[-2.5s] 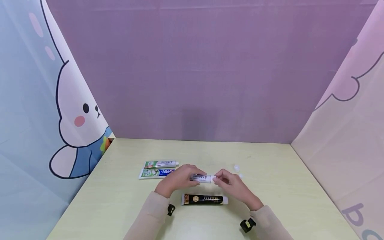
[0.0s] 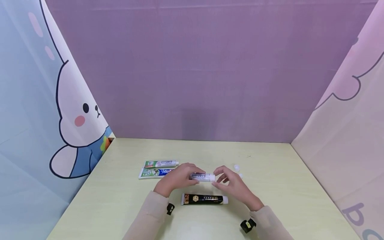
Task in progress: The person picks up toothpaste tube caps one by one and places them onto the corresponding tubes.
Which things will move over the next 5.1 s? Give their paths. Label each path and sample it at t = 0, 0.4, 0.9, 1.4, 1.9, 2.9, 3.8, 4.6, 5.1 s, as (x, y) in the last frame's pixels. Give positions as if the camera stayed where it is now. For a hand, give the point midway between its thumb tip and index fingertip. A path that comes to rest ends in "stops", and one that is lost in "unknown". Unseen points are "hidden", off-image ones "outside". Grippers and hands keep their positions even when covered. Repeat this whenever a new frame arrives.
green and white toothpaste tube: (195, 177) (195, 177) (195, 177) (195, 176) (195, 177) (197, 177) (200, 178) (203, 181) (203, 184)
wide white toothpaste cap: (213, 178) (213, 178) (213, 178) (213, 177) (213, 177) (215, 177) (221, 177) (223, 182) (223, 184)
left hand: (201, 179) (201, 179) (201, 179) (201, 179) (201, 178) (200, 179) (186, 180) (188, 183) (189, 186)
right hand: (212, 180) (212, 181) (212, 180) (212, 179) (211, 180) (211, 180) (217, 180) (219, 185) (219, 187)

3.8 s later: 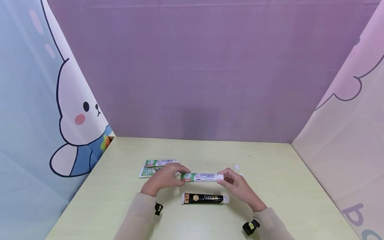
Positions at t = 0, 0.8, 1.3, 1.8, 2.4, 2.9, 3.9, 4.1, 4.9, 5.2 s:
green and white toothpaste tube: (200, 177) (203, 181) (203, 184) (203, 186) stops
wide white toothpaste cap: (221, 177) (223, 182) (223, 184) (223, 187) stops
left hand: (186, 179) (188, 182) (189, 186) (188, 187) (191, 188) (190, 187) (182, 175) (179, 173) (169, 172) (167, 173)
right hand: (217, 180) (219, 185) (218, 187) (218, 189) (219, 190) (219, 189) (225, 181) (226, 179) (234, 175) (236, 174)

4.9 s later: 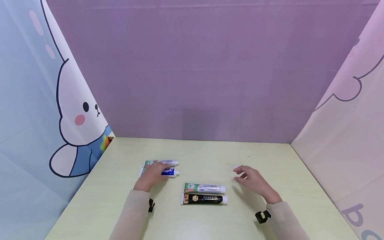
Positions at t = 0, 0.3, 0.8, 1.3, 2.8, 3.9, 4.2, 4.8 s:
blue and green toothpaste tube: (159, 172) (159, 172) (159, 172) (160, 171) (169, 170) (181, 174) (182, 174) (186, 175)
small white toothpaste cap: (241, 175) (241, 175) (241, 175) (241, 175) (241, 175) (230, 177) (227, 177) (221, 177)
left hand: (169, 173) (167, 173) (167, 173) (167, 171) (177, 170) (190, 175) (190, 177) (194, 178)
right hand: (233, 175) (236, 174) (238, 175) (238, 176) (239, 178) (228, 179) (225, 179) (219, 179)

